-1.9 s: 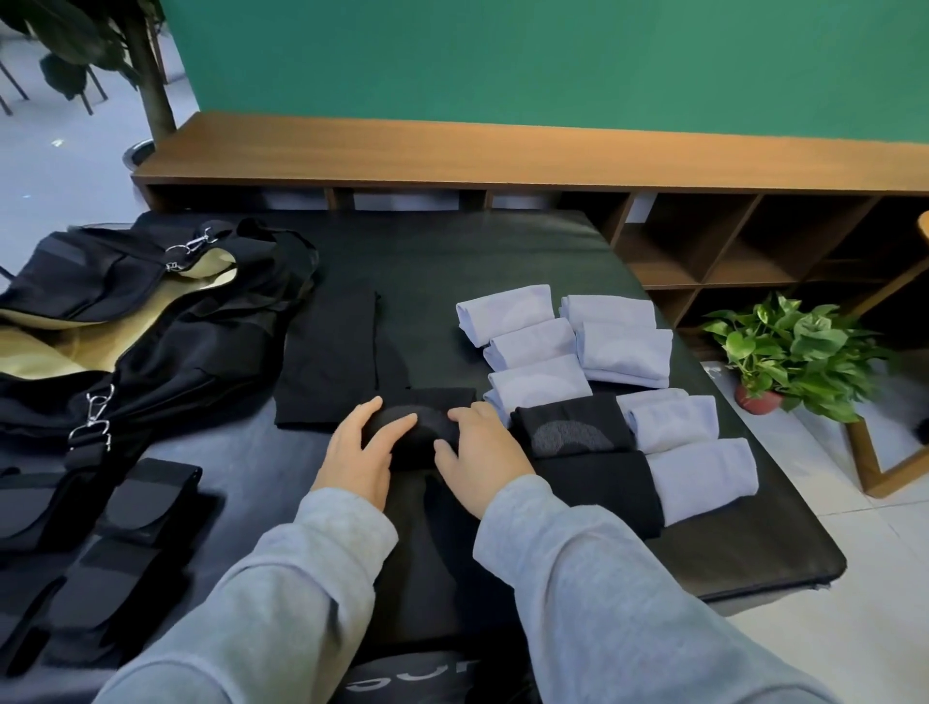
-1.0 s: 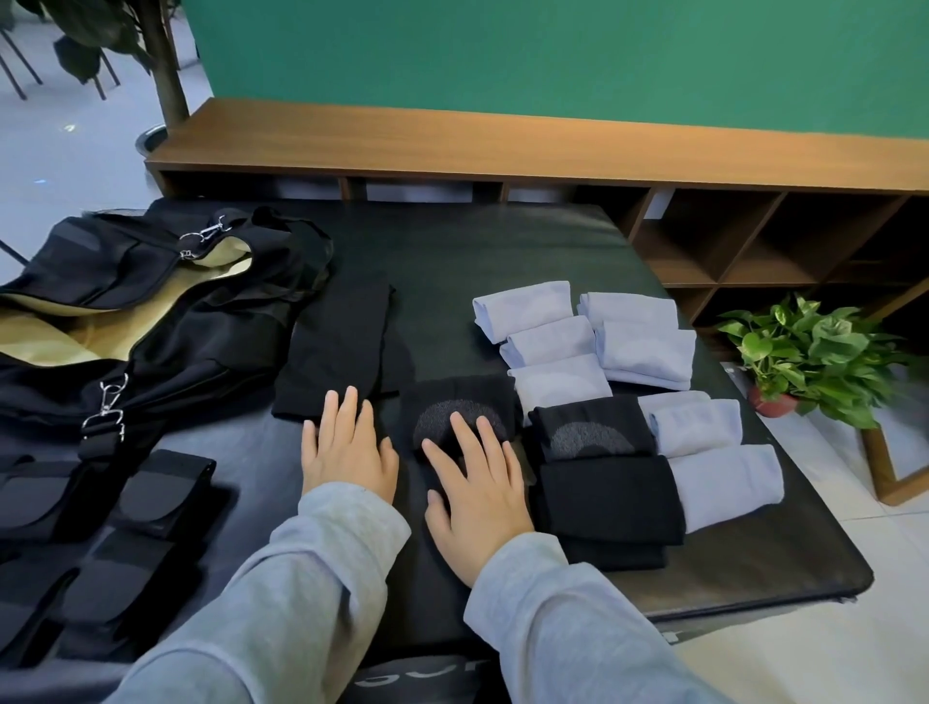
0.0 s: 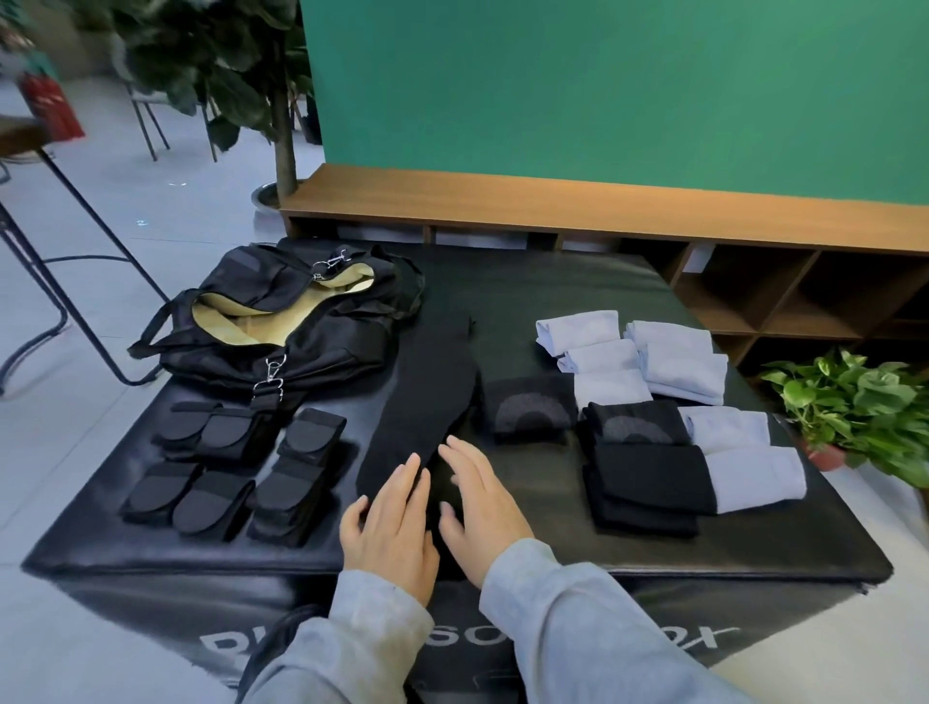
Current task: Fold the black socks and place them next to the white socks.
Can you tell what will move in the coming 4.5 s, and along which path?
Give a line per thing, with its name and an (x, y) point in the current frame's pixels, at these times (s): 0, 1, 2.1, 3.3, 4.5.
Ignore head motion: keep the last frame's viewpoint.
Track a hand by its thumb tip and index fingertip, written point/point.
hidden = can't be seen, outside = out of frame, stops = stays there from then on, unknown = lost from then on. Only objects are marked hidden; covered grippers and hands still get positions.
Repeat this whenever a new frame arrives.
black sock with grey patch: (418, 414) (429, 451) (444, 442) (440, 441) (440, 486)
left hand: (420, 533)/(423, 473) (430, 570)/(426, 509) (416, 487)/(410, 453) (425, 489)/(431, 490) (411, 531)/(427, 512)
right hand: (445, 501)/(436, 443) (448, 530)/(436, 494) (490, 471)/(493, 477) (471, 518)/(470, 486) (466, 521)/(444, 486)

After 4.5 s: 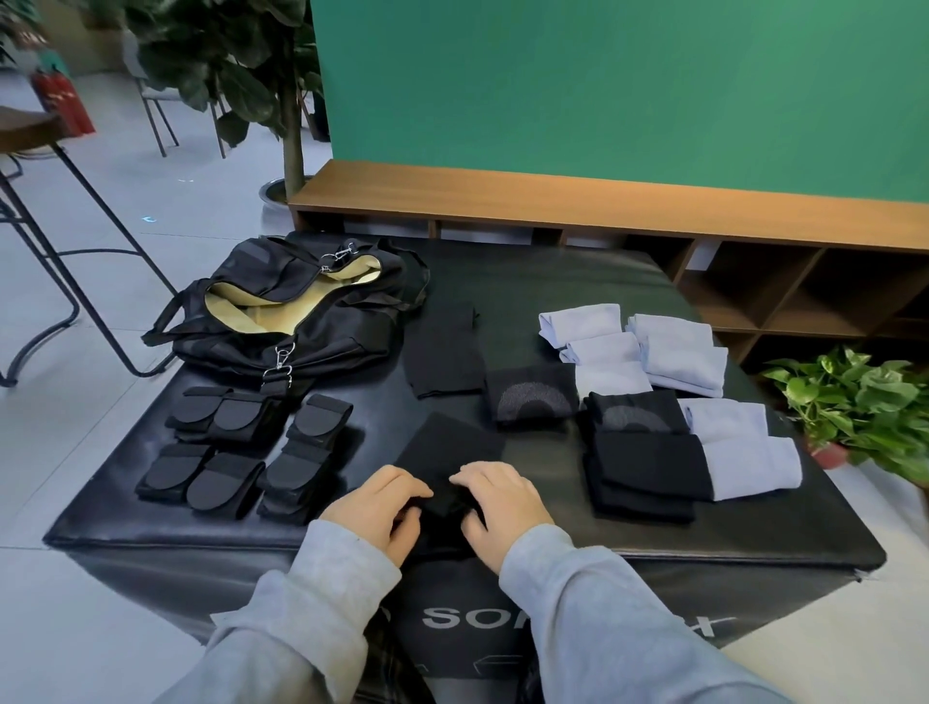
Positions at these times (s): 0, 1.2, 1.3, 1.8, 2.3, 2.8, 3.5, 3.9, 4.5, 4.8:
left hand: (415, 510)/(430, 492) (395, 547)/(411, 508) (414, 565)/(421, 522) (434, 480)/(431, 436) (460, 545)/(455, 515) (432, 613)/(459, 521) (432, 490)/(431, 467) (413, 490)/(401, 453) (431, 507)/(429, 488) (443, 514)/(431, 487)
right hand: (468, 503)/(447, 470) (492, 487)/(489, 482) (499, 482)/(494, 465) (500, 488)/(494, 484) (523, 549)/(487, 515) (509, 527)/(483, 496) (497, 489)/(507, 500) (501, 477)/(499, 469) (506, 465)/(499, 432) (508, 466)/(496, 436)

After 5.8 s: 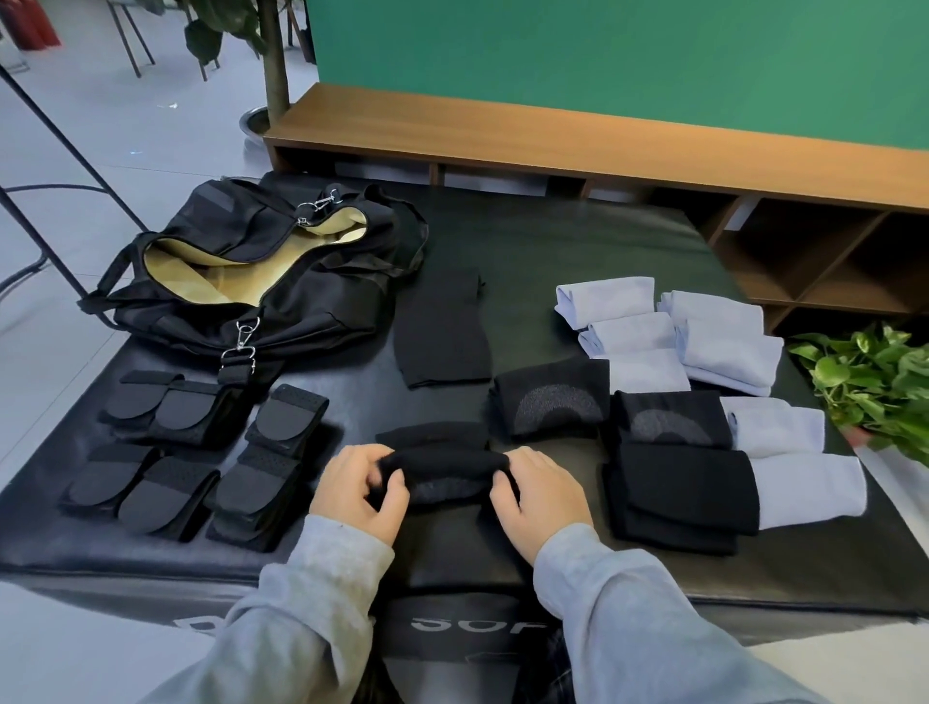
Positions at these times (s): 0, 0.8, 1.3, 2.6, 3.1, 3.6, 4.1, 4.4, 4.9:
black sock with grey patch: (440, 464) (444, 456) (450, 457) (527, 520) (637, 484) (701, 476) (687, 441) (695, 418) (677, 421)
left hand: (398, 469)/(395, 460) (392, 427)/(387, 416) (428, 439)/(427, 438) (528, 520)/(518, 498) (633, 485)/(617, 464) (634, 473)/(649, 474) (639, 437)/(657, 412) (647, 442)/(651, 389) (629, 445)/(638, 414)
right hand: (496, 463)/(500, 471) (487, 437)/(509, 475) (484, 441)/(514, 474) (543, 518)/(540, 518) (643, 482)/(653, 485) (750, 453)/(774, 460) (739, 435)/(759, 438) (745, 427)/(754, 420) (698, 441)/(709, 415)

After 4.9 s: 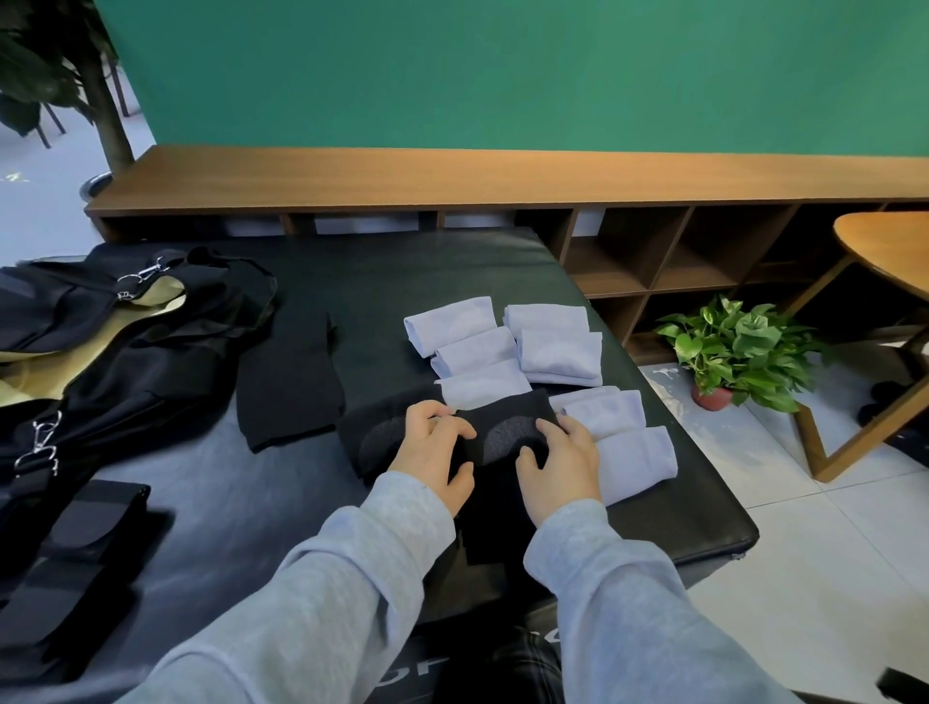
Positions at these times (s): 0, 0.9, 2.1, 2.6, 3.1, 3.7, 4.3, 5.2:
black sock: (287, 383) (287, 383) (281, 376) (268, 387) (272, 468) (271, 498) (282, 527) (291, 546)
left hand: (464, 461)/(469, 430) (470, 481)/(471, 440) (313, 448)/(300, 413) (302, 471)/(283, 435) (278, 586)/(274, 528) (287, 602)/(297, 559) (266, 622)/(300, 618) (229, 605)/(200, 589)
right hand: (528, 443)/(539, 415) (522, 451)/(537, 412) (379, 526)/(374, 517) (383, 531)/(374, 521) (372, 572)/(370, 543) (370, 569)/(376, 525) (358, 582)/(336, 556) (348, 570)/(354, 563)

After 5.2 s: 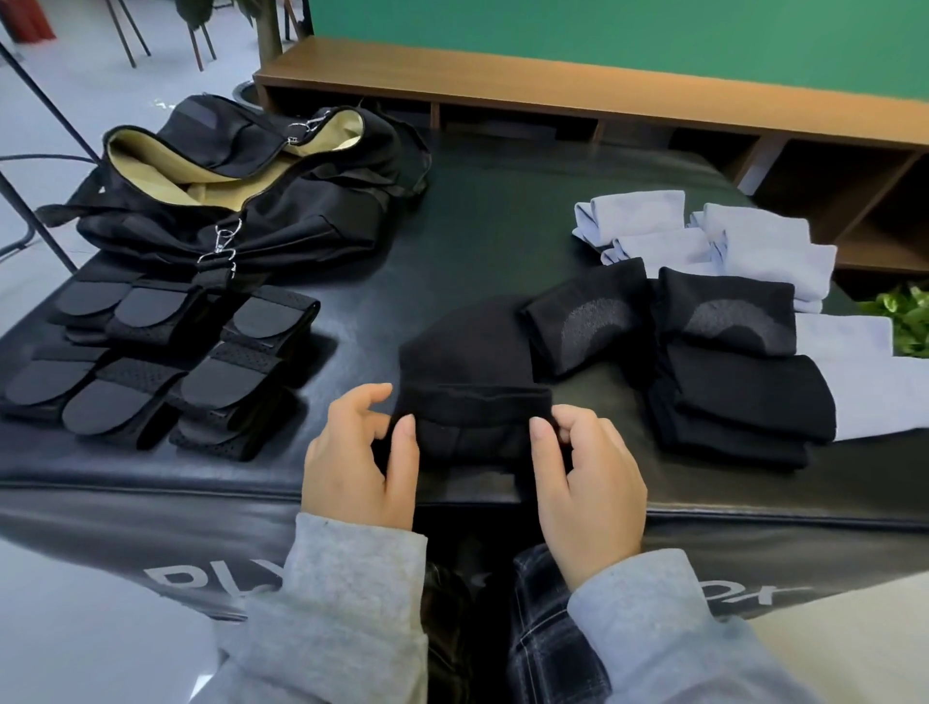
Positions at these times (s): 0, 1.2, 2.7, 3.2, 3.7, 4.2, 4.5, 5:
black sock: (472, 385) (441, 357) (424, 444) (444, 443) (477, 454) (482, 445) (470, 451) (466, 431)
left hand: (413, 420)/(393, 389) (411, 416)/(450, 390) (374, 449)/(425, 411) (365, 449)/(401, 372) (393, 408)/(450, 413) (446, 415)/(454, 390) (429, 396)/(434, 361) (443, 414)/(446, 404)
right hand: (541, 419)/(534, 423) (534, 374)/(549, 316) (501, 353)/(491, 305) (468, 403)/(483, 258) (530, 390)/(517, 409) (514, 368)/(500, 326) (491, 394)/(489, 330) (483, 375)/(482, 340)

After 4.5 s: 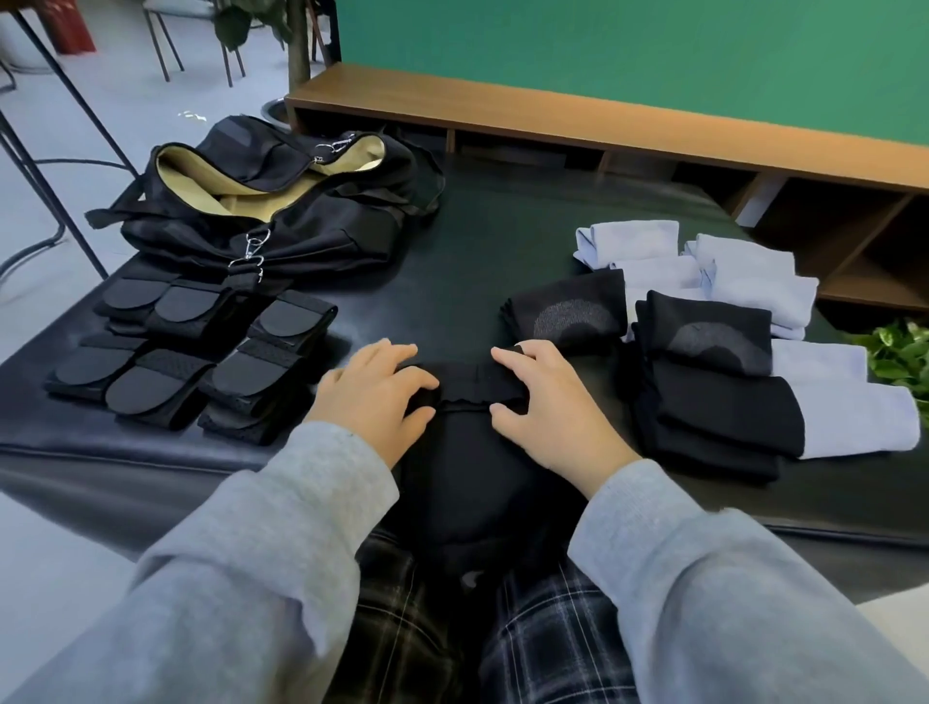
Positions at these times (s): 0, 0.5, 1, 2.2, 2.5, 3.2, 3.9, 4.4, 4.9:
black sock: (467, 450) (464, 430) (460, 424) (469, 408) (469, 405) (467, 397) (449, 425) (460, 425) (474, 424)
left hand: (432, 397)/(438, 366) (444, 412)/(447, 404) (465, 539)/(458, 473) (415, 441)/(402, 396) (416, 418)/(400, 385) (458, 476)/(483, 441) (403, 491)/(427, 445) (421, 449)/(435, 433) (459, 390)/(459, 355)
right hand: (489, 399)/(490, 340) (482, 380)/(483, 348) (495, 524)/(497, 469) (533, 427)/(544, 443) (530, 411)/(538, 430) (531, 439)/(505, 431) (481, 434)/(469, 392) (513, 470)/(478, 434) (503, 430)/(495, 427)

